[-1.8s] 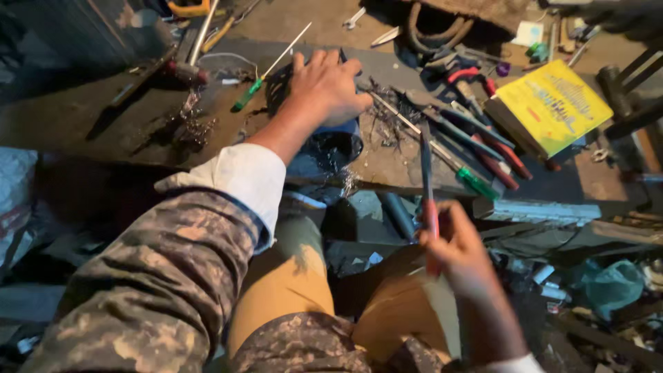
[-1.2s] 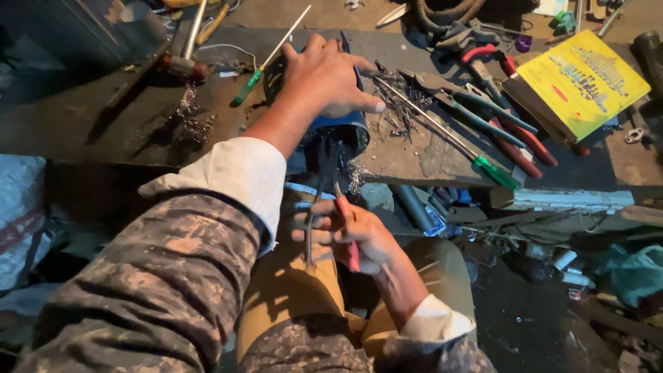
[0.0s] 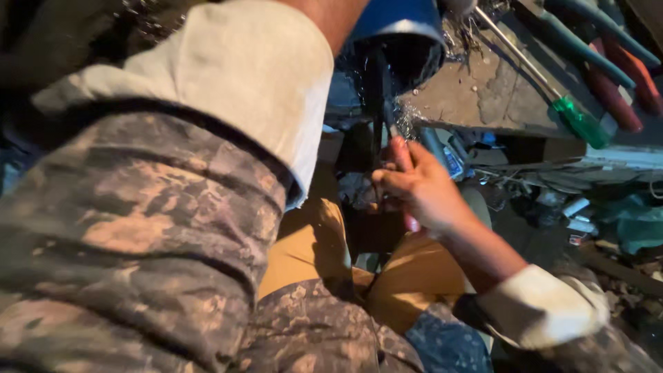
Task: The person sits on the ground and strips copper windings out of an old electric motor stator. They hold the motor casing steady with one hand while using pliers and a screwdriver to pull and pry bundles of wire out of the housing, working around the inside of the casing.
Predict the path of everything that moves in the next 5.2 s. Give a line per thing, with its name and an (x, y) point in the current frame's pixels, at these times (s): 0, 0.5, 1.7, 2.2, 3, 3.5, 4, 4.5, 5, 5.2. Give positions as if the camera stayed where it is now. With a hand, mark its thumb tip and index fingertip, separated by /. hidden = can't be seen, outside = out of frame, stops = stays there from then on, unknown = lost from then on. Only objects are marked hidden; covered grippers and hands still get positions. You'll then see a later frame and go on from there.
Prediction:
cylindrical metal motor casing: hidden (380, 24) (382, 24) (382, 25) (380, 26) (379, 21) (387, 14) outside outside outside
pliers with one red and one bare handle: (390, 135) (399, 151) (370, 150) (401, 152) (419, 177) (396, 149) (422, 164) (408, 225) (407, 211) (405, 206)
right hand: (378, 175)/(383, 163) (411, 200)/(400, 185) (373, 188)/(362, 178) (411, 194)/(369, 171) (428, 239)/(407, 192) (395, 202)/(391, 162) (430, 225)/(407, 184) (419, 262)/(402, 215) (411, 251)/(389, 218) (409, 252)/(389, 218)

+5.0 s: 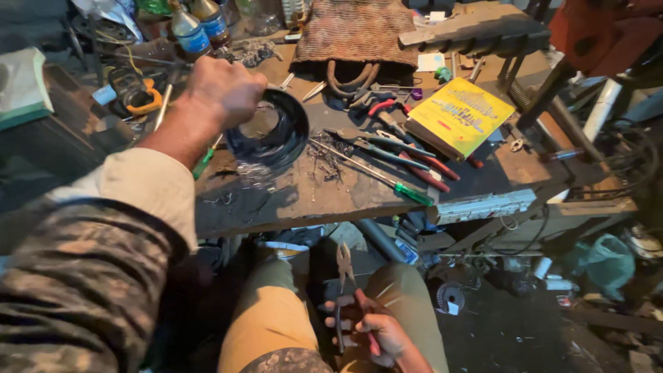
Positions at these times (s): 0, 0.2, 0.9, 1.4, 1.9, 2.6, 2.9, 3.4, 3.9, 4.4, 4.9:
cylindrical metal motor casing: (265, 126) (249, 160) (255, 189) (257, 183) (254, 182) (265, 184) (265, 180) stops
pliers with one red and one bare handle: (349, 290) (345, 287) (305, 277) (290, 256) (289, 270) (329, 253) (308, 261) (321, 235) (311, 245) (294, 253) (267, 236)
left hand: (244, 99)/(247, 94) (244, 129)/(240, 126) (287, 157)/(270, 145) (294, 156)/(273, 147) (290, 155)/(271, 148) (275, 134)/(258, 126) (270, 138)/(251, 123) (270, 136)/(251, 121) (269, 137)/(252, 124) (264, 137)/(246, 130) (260, 140)/(244, 136)
right hand: (360, 324)/(338, 300) (358, 325)/(337, 301) (327, 318)/(304, 296) (311, 296)/(292, 274) (297, 316)/(296, 305) (357, 291)/(337, 267) (322, 271)/(325, 264) (325, 250)/(326, 243) (322, 260)/(324, 254) (317, 300)/(297, 267) (289, 249)/(272, 229)

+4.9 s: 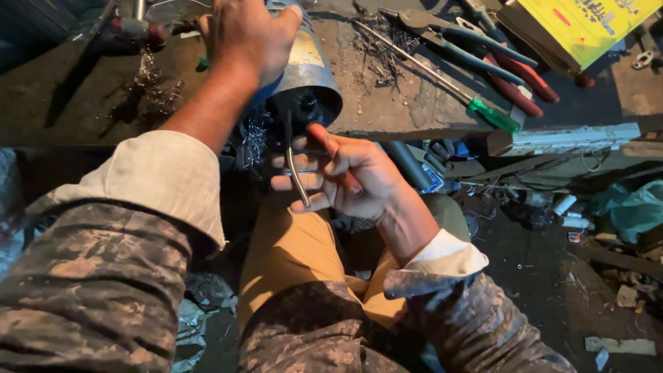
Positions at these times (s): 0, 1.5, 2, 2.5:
right hand: (333, 169)/(311, 141) (313, 192)/(310, 172) (336, 181)/(301, 153) (316, 208)/(314, 182)

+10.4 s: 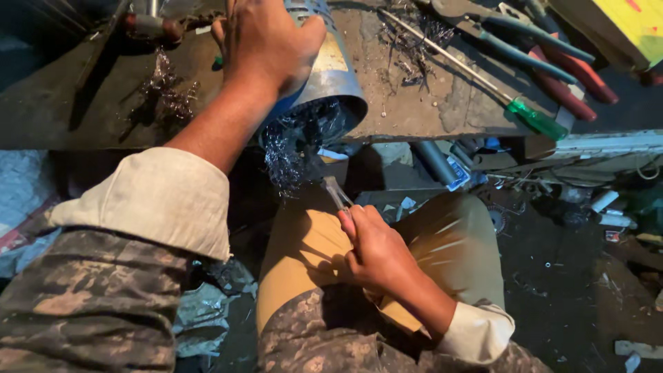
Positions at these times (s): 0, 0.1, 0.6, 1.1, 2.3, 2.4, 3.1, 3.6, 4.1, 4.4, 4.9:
cylindrical metal motor casing: (314, 73) (314, 74) (307, 70) (305, 70) (297, 64) stops
pliers with one red and one bare handle: (339, 199) (338, 194) (313, 181) (334, 196) (409, 90) stops
large blue-gray handled cutting pliers: (508, 36) (508, 36) (508, 36) (508, 36) (508, 36) (509, 27) (463, 187) (341, 192) (331, 166) (337, 157) (327, 177)
left hand: (317, 15)/(288, 1) (312, 23)/(286, 17) (306, 18)/outside (303, 20)/outside (299, 135)/(278, 59) (279, 107)/(279, 51) (378, 229)/(358, 182) (303, 194)/(305, 226) (307, 169)/(311, 198) (308, 167)/(321, 196) (302, 171)/(318, 204)
right hand: (351, 244)/(352, 226) (349, 243)/(353, 226) (333, 251)/(336, 229) (364, 262)/(335, 215) (494, 74)/(531, 32) (498, 67)/(531, 28) (424, 225)/(433, 213) (380, 211)/(380, 209) (384, 166)/(385, 160) (387, 159)/(390, 151) (357, 214)/(301, 212)

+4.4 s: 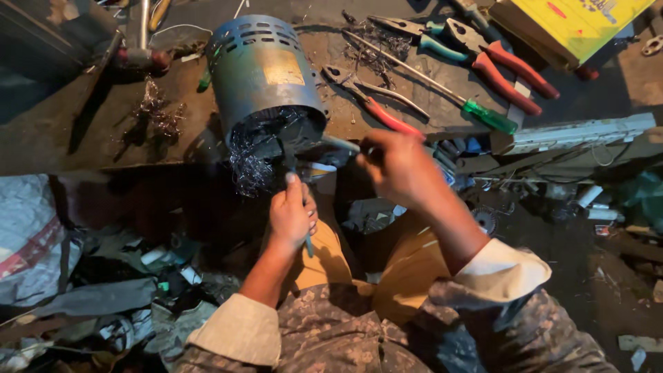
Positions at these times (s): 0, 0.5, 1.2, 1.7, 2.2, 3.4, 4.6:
cylindrical metal motor casing: (266, 85) (266, 85) (266, 85) (266, 85) (266, 85) (278, 88) (279, 89)
large blue-gray handled cutting pliers: (308, 161) (304, 180) (314, 185) (401, 200) (403, 204) (309, 197) (255, 183)
small clump of copper wire: hidden hidden (268, 158) (101, 114) (155, 111) (157, 121) (157, 121)
left hand: (291, 176)/(305, 203) (286, 181)/(304, 212) (246, 159)/(247, 167) (107, 121)/(95, 125) (140, 94)/(114, 81) (300, 36)/outside (300, 31)/outside
right hand: (360, 162)/(362, 155) (333, 214)/(283, 216) (314, 241)/(315, 231) (386, 252)/(381, 234) (389, 254)/(393, 223) (366, 250)/(361, 191) (339, 206)/(330, 155)

